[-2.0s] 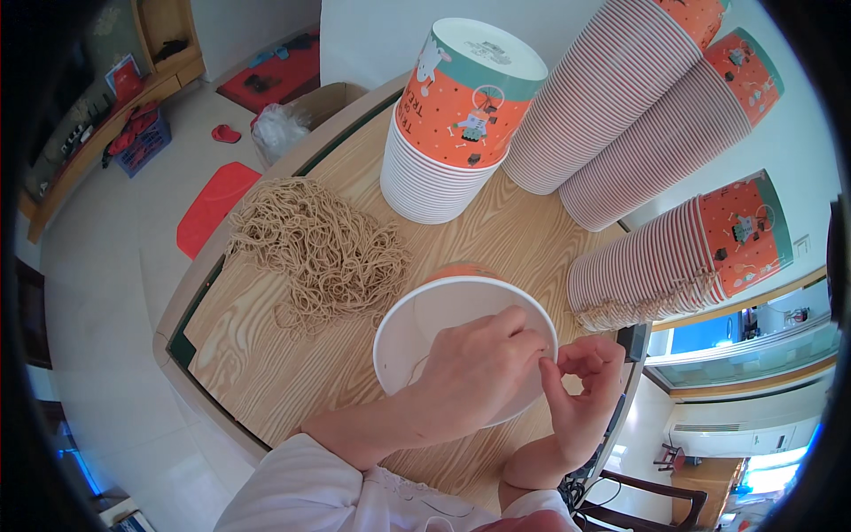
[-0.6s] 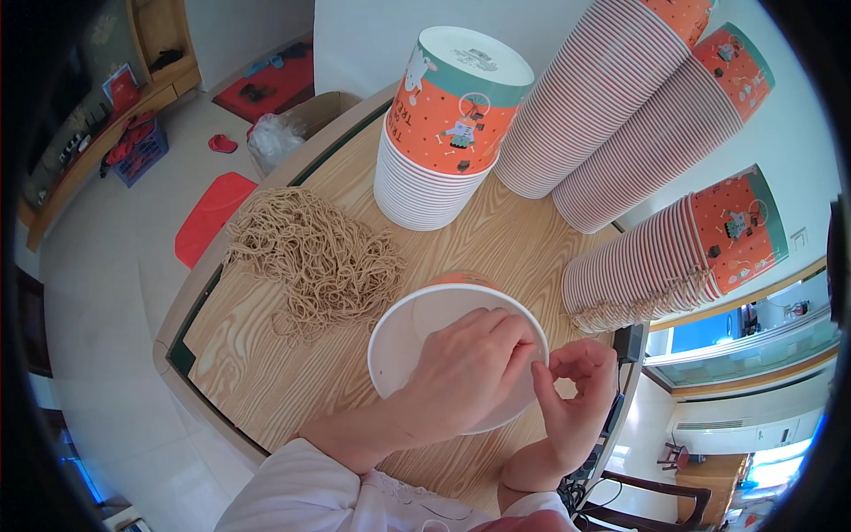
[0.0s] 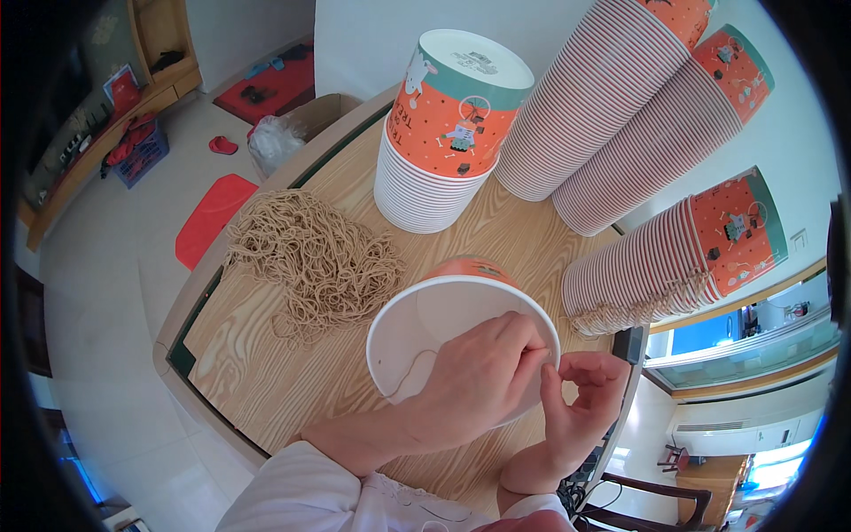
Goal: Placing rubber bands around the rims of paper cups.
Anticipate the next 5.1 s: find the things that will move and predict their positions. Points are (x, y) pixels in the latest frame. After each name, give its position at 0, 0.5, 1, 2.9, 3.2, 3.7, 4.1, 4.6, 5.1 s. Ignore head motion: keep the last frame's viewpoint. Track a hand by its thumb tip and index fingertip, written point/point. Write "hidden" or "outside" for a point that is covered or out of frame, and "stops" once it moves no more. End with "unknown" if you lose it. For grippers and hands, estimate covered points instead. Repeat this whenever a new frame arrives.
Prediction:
orange paper bucket with white interior: (459, 332) (461, 330) (465, 319) (489, 294) (491, 282) (509, 297) (516, 298) (451, 314) (447, 337)
piece of tan twine: (420, 354) (422, 349) (421, 331) (453, 320) (465, 304) (493, 342) (494, 346) (522, 370) (526, 342)
left hand: (540, 355)/(532, 349) (541, 356)/(536, 350) (537, 356)/(540, 347) (540, 349)/(539, 331) (547, 349)/(537, 332) (530, 349)/(521, 335) (531, 352)/(523, 338) (518, 375)/(525, 335) (500, 324)/(509, 313)
right hand: (538, 371)/(576, 362) (538, 369)/(576, 362) (536, 365)/(573, 363) (526, 369)/(546, 369) (523, 374)/(536, 371) (522, 373)/(548, 351) (530, 370)/(548, 360) (529, 364)/(537, 357) (537, 349)/(545, 345)

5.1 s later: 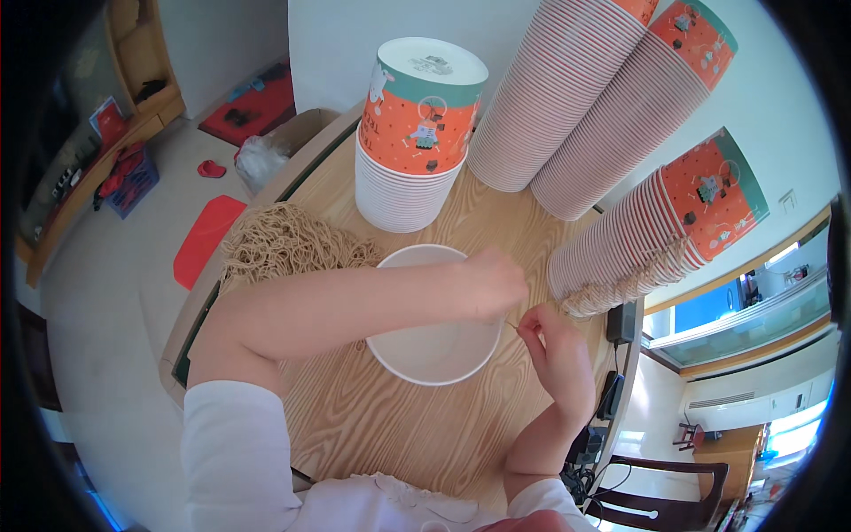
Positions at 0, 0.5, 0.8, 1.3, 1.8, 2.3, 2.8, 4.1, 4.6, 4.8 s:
orange paper bucket with white interior: (433, 327) (475, 409) (475, 413) (466, 421) (463, 425) (465, 425) (466, 427) (470, 415) (474, 412) (471, 419)
piece of tan twine: (511, 325) (459, 341) (487, 333) (492, 346) (481, 356) (488, 352) (491, 355) (496, 350) (510, 352) (504, 358)
left hand: (483, 310)/(492, 299) (494, 331)/(477, 332) (483, 328)/(479, 340) (494, 340)/(490, 352) (486, 329)/(484, 346) (494, 337)/(490, 351) (489, 331)/(490, 341) (488, 339)/(486, 334) (491, 352)/(504, 350) (491, 362)/(504, 359)
right hand: (521, 330)/(529, 325) (502, 330)/(505, 324) (491, 321)/(495, 313) (493, 326)/(497, 320) (487, 333)/(494, 326) (507, 327)/(492, 314) (503, 334)/(499, 331) (521, 346)/(513, 345) (506, 340)/(506, 334) (504, 348)/(504, 342)

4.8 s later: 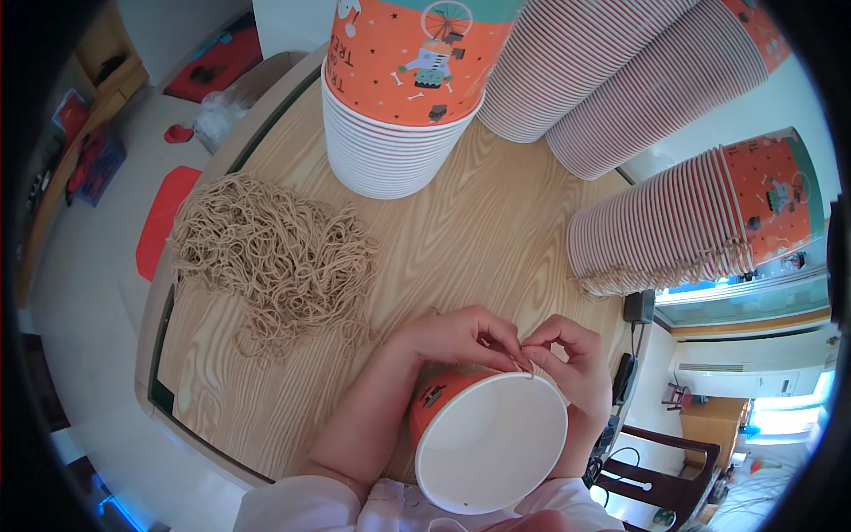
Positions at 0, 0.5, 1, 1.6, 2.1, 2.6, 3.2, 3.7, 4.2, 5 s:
left hand: (512, 371)/(526, 365) (507, 369)/(523, 361) (512, 370)/(532, 364) (514, 378)/(536, 373) (511, 382)/(531, 376) (519, 372)/(519, 365) (521, 357)/(522, 363) (524, 344)/(521, 362) (512, 362)/(523, 362) (514, 360)/(519, 359)

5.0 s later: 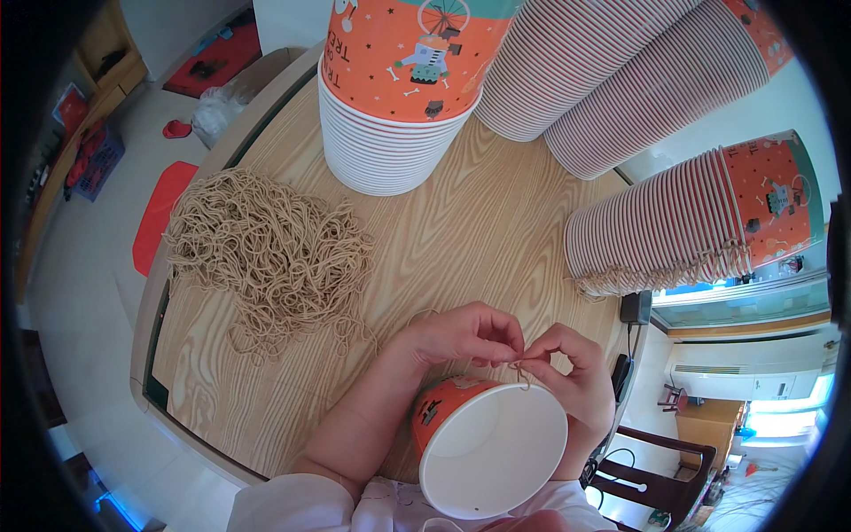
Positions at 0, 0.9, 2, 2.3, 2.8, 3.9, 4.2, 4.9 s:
orange paper bucket with white interior: (489, 447) (485, 453) (482, 456) (481, 456) (480, 457) (481, 461) (477, 467) (476, 472)
piece of tan twine: (519, 368) (514, 369) (516, 377) (513, 384) (512, 386) (512, 383) (506, 381) (502, 412)
left hand: (508, 360)/(512, 359) (502, 358)/(507, 354) (501, 368)/(510, 360) (503, 373)/(510, 369) (509, 373)/(515, 371) (500, 375)/(505, 374) (497, 366)/(499, 365) (488, 414)/(507, 400)
right hand: (522, 367)/(525, 353) (545, 386)/(523, 388) (522, 389)/(517, 376) (515, 390)/(509, 377) (514, 386)/(513, 375) (516, 394)/(512, 387) (517, 403)/(514, 398) (519, 421)/(507, 415)

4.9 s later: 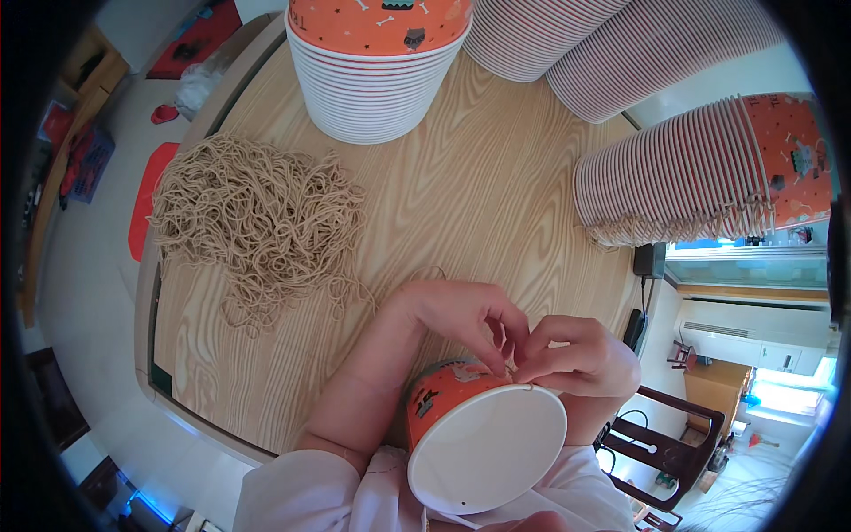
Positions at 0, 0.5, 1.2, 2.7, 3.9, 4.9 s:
orange paper bucket with white interior: (485, 440) (484, 441) (484, 439) (484, 441) (484, 434) (446, 497)
piece of tan twine: (512, 374) (517, 381) (520, 381) (516, 362) (432, 387) (456, 479)
left hand: (497, 375)/(518, 360) (501, 381)/(513, 373) (501, 379)/(520, 366) (503, 357)/(512, 348) (334, 466)/(380, 453) (461, 469)/(447, 448)
right hand: (530, 384)/(518, 378) (527, 387)/(515, 379) (526, 380)/(518, 371) (529, 388)/(523, 380) (546, 397)/(559, 392) (495, 476)/(512, 459)

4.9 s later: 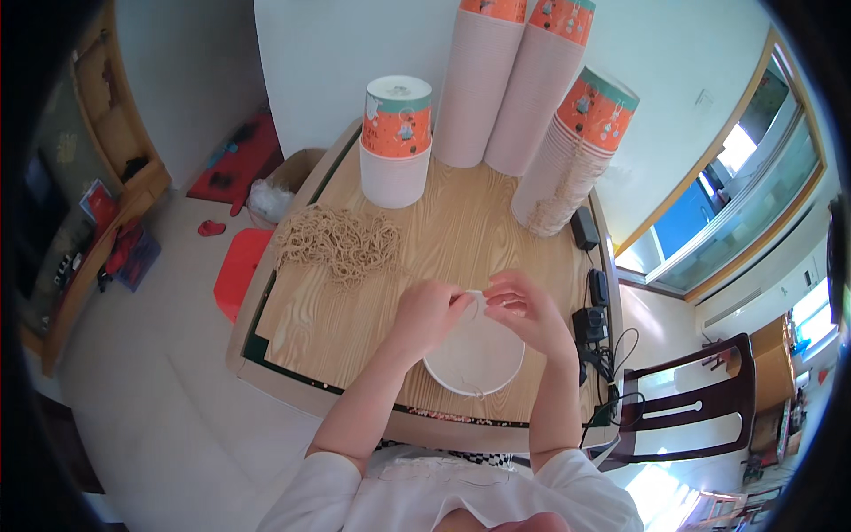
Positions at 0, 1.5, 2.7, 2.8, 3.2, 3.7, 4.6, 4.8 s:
orange paper bucket with white interior: (473, 346) (477, 347) (464, 349) (463, 349) (461, 347) stops
piece of tan twine: (473, 319) (473, 347) (444, 357) (447, 357) (438, 361) (437, 363) (444, 361) (443, 357)
left hand: (470, 299)/(463, 302) (485, 304)/(484, 298) (475, 312)/(475, 308) (473, 312)/(469, 309) (451, 308)/(447, 310) (447, 309)/(443, 310) (457, 300)/(452, 303) (459, 297)/(454, 299)
right hand: (491, 302)/(495, 285) (495, 306)/(498, 298) (492, 306)/(494, 307) (493, 301)/(496, 307) (497, 295)/(498, 299) (488, 310)/(493, 304) (489, 312)/(494, 310) (489, 294)/(484, 293)

